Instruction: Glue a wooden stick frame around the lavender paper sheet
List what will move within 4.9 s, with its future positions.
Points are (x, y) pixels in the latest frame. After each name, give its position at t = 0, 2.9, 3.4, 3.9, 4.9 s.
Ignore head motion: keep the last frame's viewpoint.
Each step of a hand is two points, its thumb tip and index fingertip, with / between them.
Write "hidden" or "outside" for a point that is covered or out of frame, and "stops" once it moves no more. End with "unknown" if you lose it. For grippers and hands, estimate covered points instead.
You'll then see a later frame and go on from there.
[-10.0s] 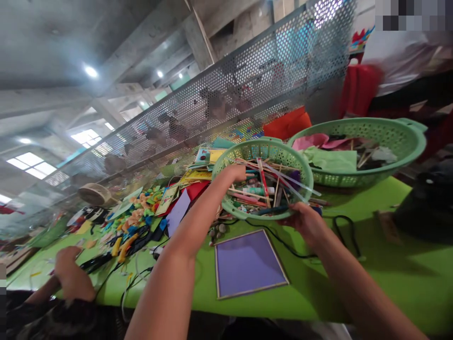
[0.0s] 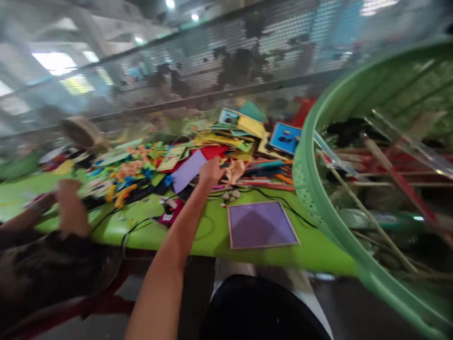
teal pen: hidden (254, 208) (244, 194) (245, 195) (228, 175)
left hand: (223, 168)/(221, 164) (247, 215)/(253, 202) (243, 205)/(245, 200) (242, 202)/(245, 202) (239, 179)/(237, 180)

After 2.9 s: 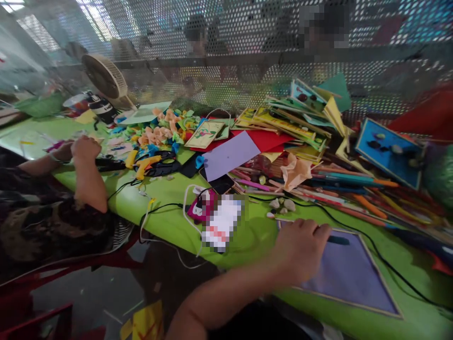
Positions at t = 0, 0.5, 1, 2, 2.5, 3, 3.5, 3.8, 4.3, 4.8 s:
teal pen: (335, 240) (328, 216) (329, 218) (299, 179) (279, 157) (322, 175) (315, 169) (308, 166) (318, 170) (296, 161)
crumpled peach paper scrap: (296, 172) (296, 172) (303, 173) (323, 177) (372, 179) (347, 188) (345, 182) (342, 180) (341, 182) hidden
left hand: (320, 245)/(333, 229) (320, 232)/(321, 223) (324, 229)/(322, 227) (323, 191)/(313, 191) (290, 165)/(290, 163) (340, 194)/(331, 181) (332, 181)/(324, 183) (326, 175)/(316, 180) (317, 179)/(317, 182) (302, 172)/(301, 175)

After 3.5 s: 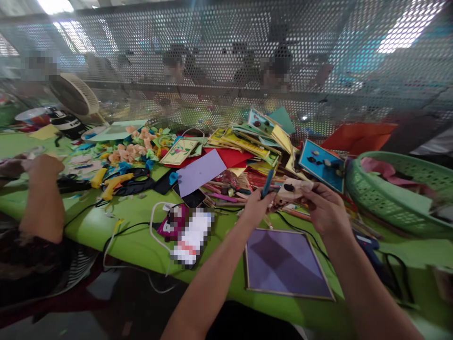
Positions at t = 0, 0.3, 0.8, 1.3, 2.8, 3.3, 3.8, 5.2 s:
teal pen: (268, 183) (262, 181) (270, 184) (253, 177) (250, 182) (246, 181) (239, 172) (238, 173)
crumpled peach paper scrap: (291, 193) (288, 191) (288, 193) hidden (314, 183) hidden hidden hidden
left hand: (279, 193)/(275, 194) (274, 188)/(269, 192) (270, 191)/(269, 194) (258, 186)/(258, 189) (248, 191)/(247, 191) (245, 186)/(245, 190) (241, 176)/(246, 177) (242, 178)/(242, 178)

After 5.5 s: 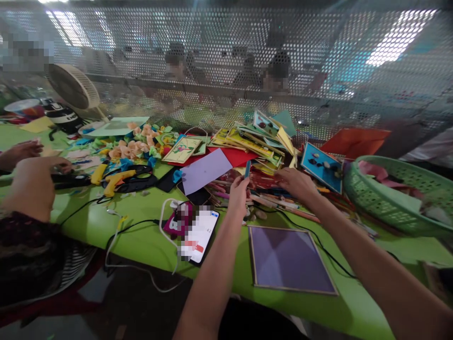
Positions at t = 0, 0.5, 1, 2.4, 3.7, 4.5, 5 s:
teal pen: (247, 171) (248, 172) (273, 182) hidden hidden hidden hidden
left hand: (250, 176)/(250, 176) (252, 176)/(251, 178) (279, 191)/(279, 188) unknown
right hand: (281, 182)/(275, 176) (288, 176)/(284, 174) (293, 183)/(288, 181) (318, 204)/(313, 203) (315, 195)/(311, 196) (299, 200)/(294, 200) (304, 213)/(304, 215)

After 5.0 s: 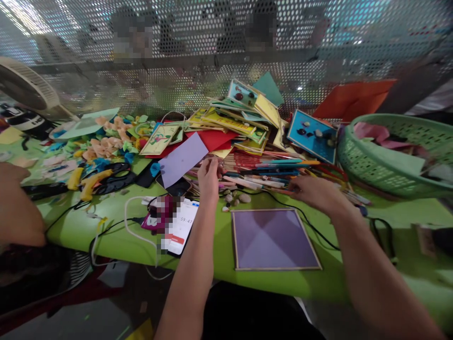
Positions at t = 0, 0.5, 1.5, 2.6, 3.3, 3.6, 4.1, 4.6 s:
orange pen: hidden hidden (280, 186) (285, 174) (286, 185) (288, 177) (297, 175) (287, 171)
left hand: (217, 154)/(221, 161) (253, 172)/(253, 173) (272, 180)/(267, 194) (265, 173)/(259, 190) (277, 182)/(274, 199) (275, 180)/(274, 193) (277, 182)/(280, 186) (277, 184)/(271, 186)
right hand: (290, 192)/(290, 193) (283, 191)/(283, 192) (281, 189)/(275, 187) (310, 180)/(303, 167) (292, 188)/(290, 181) (298, 178)/(294, 167) (278, 182)/(273, 182) (286, 170)/(284, 172)

